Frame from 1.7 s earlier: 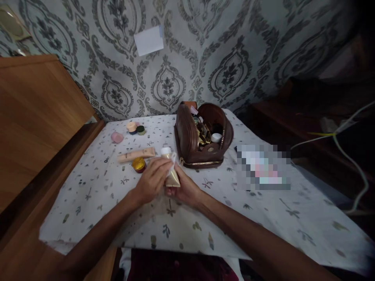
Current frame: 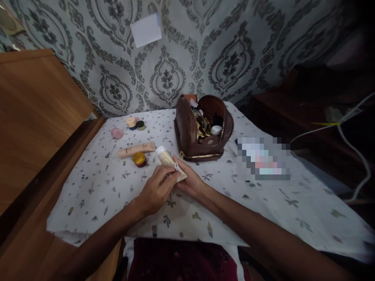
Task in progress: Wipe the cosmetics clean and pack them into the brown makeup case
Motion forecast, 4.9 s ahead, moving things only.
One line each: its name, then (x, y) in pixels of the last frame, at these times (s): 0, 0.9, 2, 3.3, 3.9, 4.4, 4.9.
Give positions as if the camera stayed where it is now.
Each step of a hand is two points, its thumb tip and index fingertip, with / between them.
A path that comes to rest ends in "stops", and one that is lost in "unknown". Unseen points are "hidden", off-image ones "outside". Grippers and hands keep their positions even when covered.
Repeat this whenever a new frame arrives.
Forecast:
cream tube with white cap: (169, 162) (166, 165) (224, 95) (208, 90) (196, 93) hidden hidden
white wipe: (176, 168) (167, 188) (193, 131) (189, 109) (185, 109) stops
left hand: (173, 178)/(181, 172) (163, 170)/(167, 169) (191, 93)/(192, 106) (204, 108)/(196, 105) (200, 108)/(194, 105) stops
right hand: (170, 155)/(168, 164) (169, 157)/(164, 154) (260, 89)/(237, 102) (212, 80)/(210, 83) (199, 87)/(197, 90) unknown

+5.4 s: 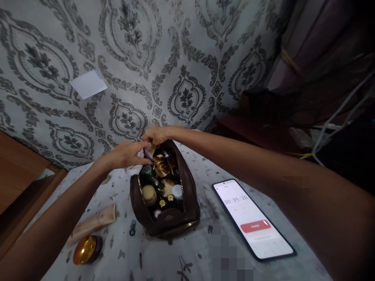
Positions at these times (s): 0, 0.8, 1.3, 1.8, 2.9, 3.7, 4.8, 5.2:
white wipe: (135, 167) (135, 164) (135, 154) (136, 153) (135, 158) (134, 157) (99, 177) (51, 213)
left hand: (151, 161)/(148, 154) (151, 159)/(146, 147) (149, 158)/(144, 143) (148, 158)/(145, 144) (148, 157)/(145, 147) (147, 155)/(143, 145) (99, 160)/(102, 160) (49, 199)/(58, 198)
right hand: (155, 145)/(148, 148) (150, 151)/(148, 150) (156, 161)/(145, 155) (150, 155)/(147, 155) (149, 149)/(146, 152) (151, 149)/(144, 149) (149, 141)/(143, 140) (127, 164)/(130, 163)

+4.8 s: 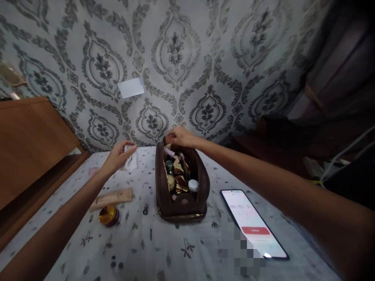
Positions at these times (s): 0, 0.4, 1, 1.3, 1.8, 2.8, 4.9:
white wipe: (131, 160) (88, 180) (80, 185) hidden hidden (99, 220) (104, 254)
peach jar with blue lid: (112, 162) (112, 162) (112, 162) (112, 162) (111, 165) (117, 195) (120, 229)
left hand: (135, 146)/(134, 147) (90, 168)/(92, 171) (78, 174)/(82, 175) (106, 164)/(105, 155) (110, 170)/(111, 161) (109, 202)/(110, 186) (107, 234)/(119, 213)
right hand: (173, 141)/(167, 139) (164, 152)/(163, 153) (111, 219)/(114, 219) (118, 213)/(120, 212) (120, 214)/(119, 216) (111, 216)/(124, 196) (109, 250)/(130, 207)

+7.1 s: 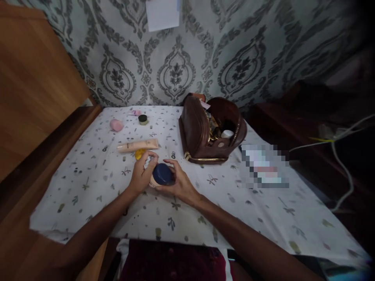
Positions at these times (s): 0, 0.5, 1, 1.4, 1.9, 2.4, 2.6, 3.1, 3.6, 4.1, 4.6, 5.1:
white wipe: (148, 163) (153, 162) (159, 170) (163, 172) (154, 168) (158, 172) (153, 168) (153, 164) (147, 163) (154, 168) (155, 168) (158, 174)
peach jar with blue lid: (162, 176) (165, 169) (170, 167) (170, 170) (162, 176) (166, 172) (163, 179) (166, 170) (160, 169) (166, 167) stops
left hand: (158, 157)/(159, 159) (156, 163)/(158, 149) (170, 179)/(171, 158) (172, 176)/(173, 159) (157, 156)/(165, 153) (170, 172)/(166, 159) (162, 162)/(161, 165) (161, 162)/(163, 154) (159, 164)/(152, 145) (167, 176)/(160, 146) (167, 174)/(164, 147) (170, 184)/(169, 154)
right hand: (155, 189)/(162, 161) (157, 179)/(162, 164) (160, 178)/(167, 162) (164, 181)/(160, 167) (156, 186)/(159, 165) (163, 178)/(164, 164) (163, 182)/(159, 167) (158, 180)/(164, 161) (166, 173)/(158, 162) (163, 175)/(162, 160) (171, 164)/(164, 163) (169, 165)/(167, 168)

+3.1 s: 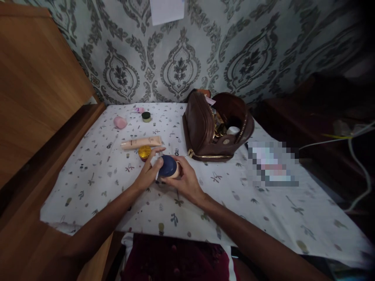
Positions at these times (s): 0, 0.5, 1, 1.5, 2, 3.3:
white wipe: (156, 161) (151, 159) (157, 164) (159, 164) (162, 171) (157, 168)
left hand: (164, 158)/(166, 151) (162, 160)/(155, 142) (170, 172)/(163, 143) (170, 171)/(167, 144) (174, 181)/(172, 150) (165, 168)/(173, 156)
right hand: (161, 177)/(167, 158) (169, 169)/(161, 159) (166, 171)/(165, 157) (174, 161)/(167, 160) (172, 162)/(170, 165) (170, 165)/(166, 163)

